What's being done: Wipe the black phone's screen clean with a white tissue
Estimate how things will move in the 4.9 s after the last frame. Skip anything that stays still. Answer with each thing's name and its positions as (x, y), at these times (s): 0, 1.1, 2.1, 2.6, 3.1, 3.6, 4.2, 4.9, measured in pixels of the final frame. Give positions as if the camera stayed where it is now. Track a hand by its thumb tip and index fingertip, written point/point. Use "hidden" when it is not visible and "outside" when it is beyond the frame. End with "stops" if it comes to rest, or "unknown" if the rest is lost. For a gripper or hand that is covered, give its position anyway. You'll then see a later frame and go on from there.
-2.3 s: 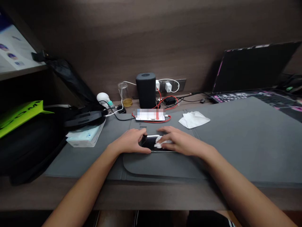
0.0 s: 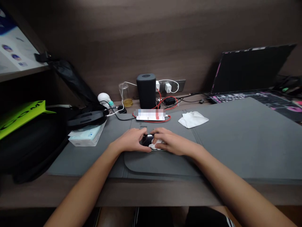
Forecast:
crumpled white tissue: (155, 145) (162, 139) (170, 138) (166, 142) (163, 139) (165, 142) stops
left hand: (152, 150)/(144, 139) (151, 150)/(145, 138) (151, 150)/(146, 138) (151, 152)/(148, 135) (149, 150)/(149, 136) (149, 150)/(148, 136) (158, 151)/(156, 136) (158, 152)/(158, 136)
right hand: (157, 145)/(154, 145) (160, 141)/(158, 140) (170, 140)/(166, 140) (168, 149)/(161, 143) (164, 145)/(158, 142) (165, 152)/(158, 142) (166, 153)/(157, 140) (166, 145)/(160, 142)

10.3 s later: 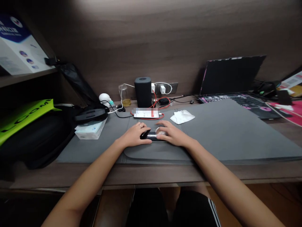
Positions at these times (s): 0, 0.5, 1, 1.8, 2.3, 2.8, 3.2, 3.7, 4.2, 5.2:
left hand: (152, 141)/(153, 130) (152, 141)/(152, 130) (146, 143)/(148, 129) stops
right hand: (157, 138)/(156, 134) (157, 138)/(154, 133) (160, 133)/(159, 136) (161, 135)/(159, 135) (160, 135)/(159, 135) (161, 133)/(159, 134) (160, 134)/(159, 136) (159, 117)/(156, 116) (156, 113)/(152, 109) (158, 113)/(154, 109)

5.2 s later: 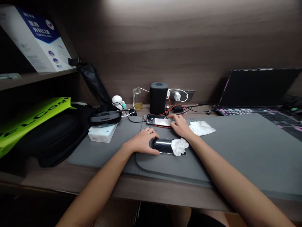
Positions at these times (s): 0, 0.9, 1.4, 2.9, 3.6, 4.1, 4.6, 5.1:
right hand: (172, 123)/(168, 118) (166, 126)/(167, 111) (164, 125)/(165, 111) (167, 120)/(171, 111) (170, 120)/(171, 111) (181, 136)/(177, 135) (178, 148)/(175, 143) (176, 124)/(178, 123)

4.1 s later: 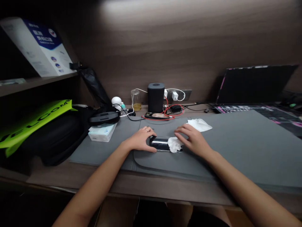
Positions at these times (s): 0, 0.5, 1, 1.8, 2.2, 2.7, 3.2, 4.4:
right hand: (176, 133)/(173, 133) (174, 145)/(171, 140) (173, 123)/(175, 122) (169, 113)/(172, 115) (168, 117)/(172, 117) (168, 118)/(172, 117) (168, 117)/(171, 117) (170, 121)/(172, 118)

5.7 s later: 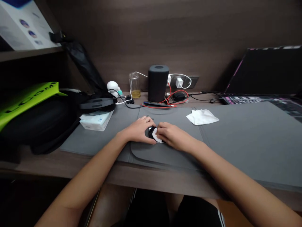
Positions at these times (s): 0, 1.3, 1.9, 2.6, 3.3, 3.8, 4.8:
crumpled white tissue: (157, 135) (179, 128) (176, 132) (166, 132) (170, 134) stops
right hand: (157, 135)/(158, 139) (180, 128)/(175, 130) (173, 142)/(170, 133) (167, 136)/(164, 138) (169, 136)/(170, 140) (168, 138)/(164, 136) (173, 136)/(168, 137)

